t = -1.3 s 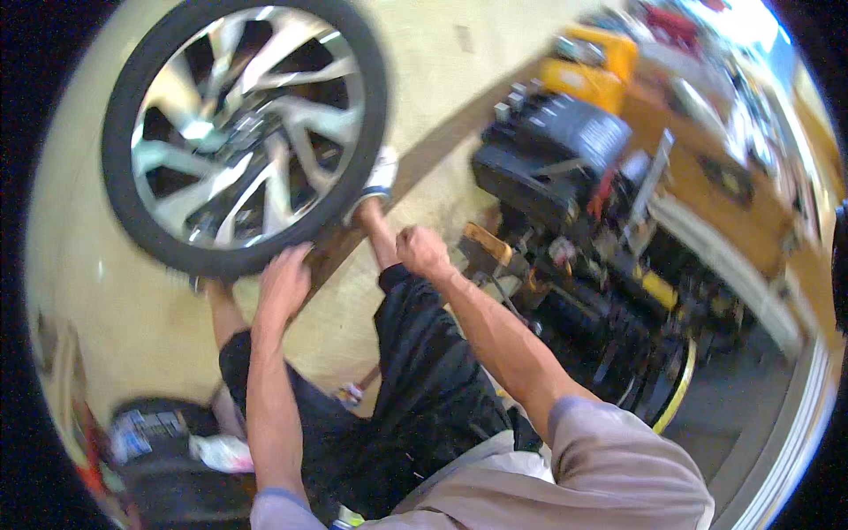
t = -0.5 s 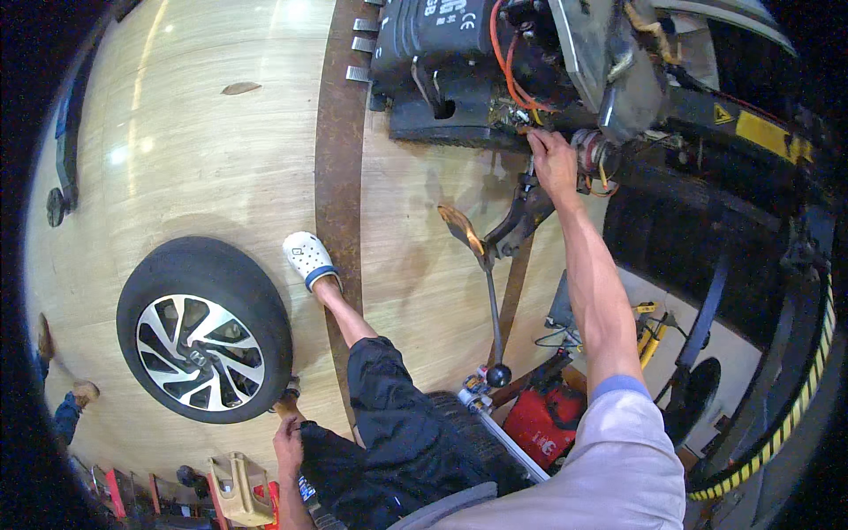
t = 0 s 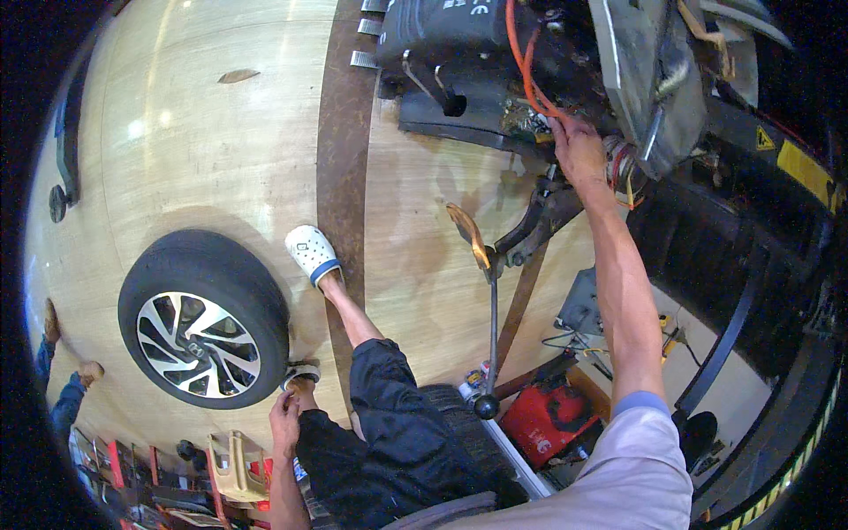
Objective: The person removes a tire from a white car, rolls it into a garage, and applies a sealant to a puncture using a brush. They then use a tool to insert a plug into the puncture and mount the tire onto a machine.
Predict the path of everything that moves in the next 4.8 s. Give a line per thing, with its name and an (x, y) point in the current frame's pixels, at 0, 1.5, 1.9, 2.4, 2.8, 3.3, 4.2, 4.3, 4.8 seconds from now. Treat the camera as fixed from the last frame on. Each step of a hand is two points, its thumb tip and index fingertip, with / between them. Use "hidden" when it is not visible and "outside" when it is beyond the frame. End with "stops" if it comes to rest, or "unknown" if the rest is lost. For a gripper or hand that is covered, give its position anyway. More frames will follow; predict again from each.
car wheel with black tire and alloy rim: (203, 323) (204, 325) (233, 399) (246, 427) (221, 408) (239, 423) (350, 311) (359, 304) (344, 273)
left hand: (294, 405)/(293, 393) (343, 411)/(340, 399) (354, 403)/(361, 392) (268, 440)/(268, 421) (170, 390)/(189, 370) (184, 426)/(189, 403) (439, 283)/(386, 200) (458, 268)/(408, 193) (462, 245)/(432, 179)
right hand: (549, 121)/(553, 113) (224, 324)/(236, 320) (233, 396)/(244, 384) (231, 384)/(248, 362) (285, 421)/(283, 389) (310, 434)/(327, 406) (475, 303)/(455, 282) (461, 330)/(454, 304) (427, 357)/(423, 338)

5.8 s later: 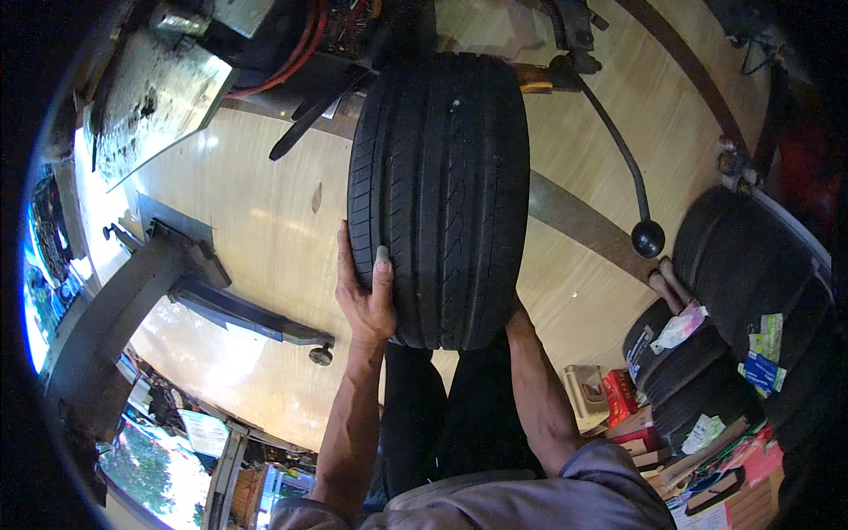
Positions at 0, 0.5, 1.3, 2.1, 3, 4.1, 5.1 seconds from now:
car wheel with black tire and alloy rim: (439, 201) (436, 199) (388, 189) (432, 208) (426, 201) (422, 197) (382, 208)
left hand: (385, 255)/(346, 223) (367, 280)/(373, 260) (265, 221)/(261, 207) (445, 228)/(434, 152) (399, 222)/(388, 129) (394, 221)/(377, 159) (284, 242)/(292, 210)
right hand: (525, 244)/(495, 238) (499, 256)/(482, 251) (452, 231)/(448, 228) (443, 229)/(438, 224) (450, 147)/(452, 140) (452, 230)/(450, 224) (428, 276)/(425, 269)

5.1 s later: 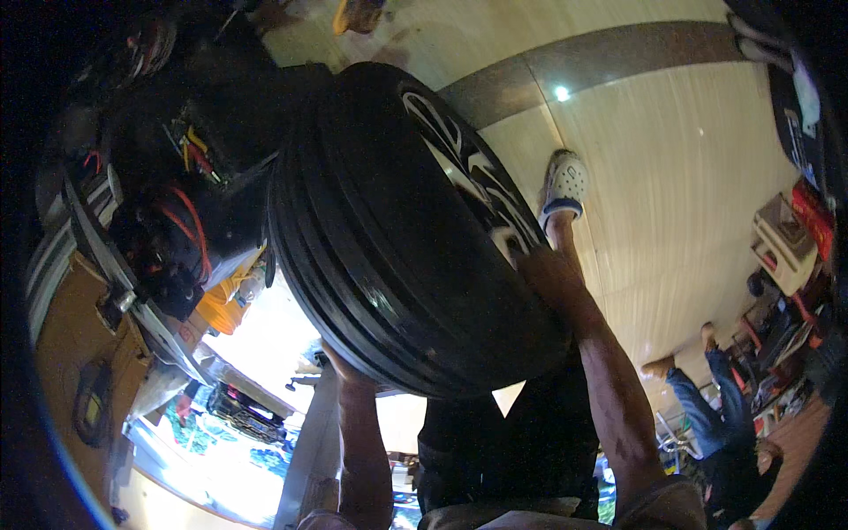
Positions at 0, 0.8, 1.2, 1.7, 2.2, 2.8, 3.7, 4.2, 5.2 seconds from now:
car wheel with black tire and alloy rim: (417, 232) (403, 195) (364, 200) (352, 181) (350, 170) (350, 146) (365, 152) (359, 151) (346, 154)
bead breaker arm with blade and ball-knob lever: (358, 13) (358, 13) outside outside outside outside outside outside outside
left hand: (355, 327)/(353, 294) (383, 298)/(294, 257) (444, 260)/(339, 215) (414, 195)/(307, 144) (403, 223)/(301, 164) (323, 79)/(259, 57) (296, 39)/(255, 34) (299, 33)/(263, 30) (284, 41)/(251, 40)
right hand: (516, 255)/(516, 247) (473, 187)/(491, 172) outside unknown

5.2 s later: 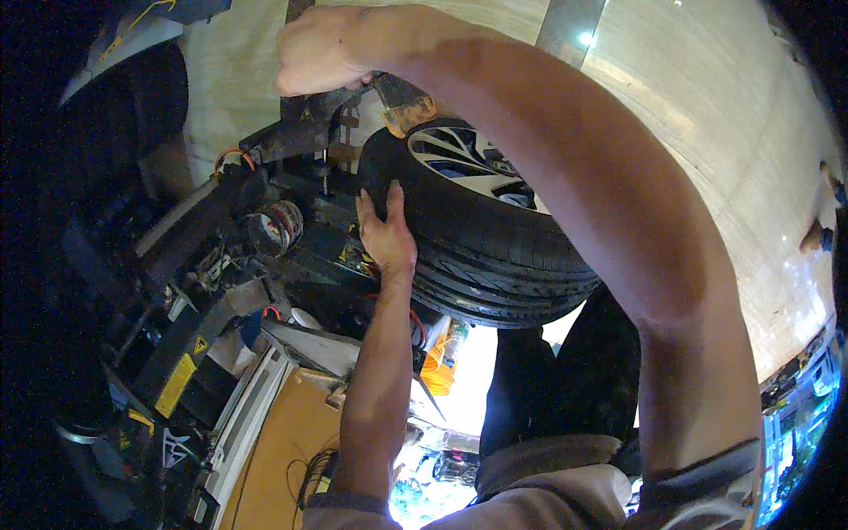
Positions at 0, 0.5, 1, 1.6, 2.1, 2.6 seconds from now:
car wheel with black tire and alloy rim: (474, 223) (467, 229) (468, 230) (470, 249) (481, 253) (513, 228)
bead breaker arm with blade and ball-knob lever: (384, 93) (363, 109) (329, 127) (305, 170) (296, 183) (397, 139)
left hand: (394, 186)/(364, 192) (392, 186)/(362, 192) (400, 192)/(367, 195) (418, 202)/(376, 201) (423, 206)/(378, 200) (421, 214)/(395, 198)
right hand: (281, 70)/(306, 62) (271, 79)/(287, 68) (278, 94)/(300, 87) (295, 138)/(319, 129) (308, 186)/(332, 179) (325, 224)/(334, 212)

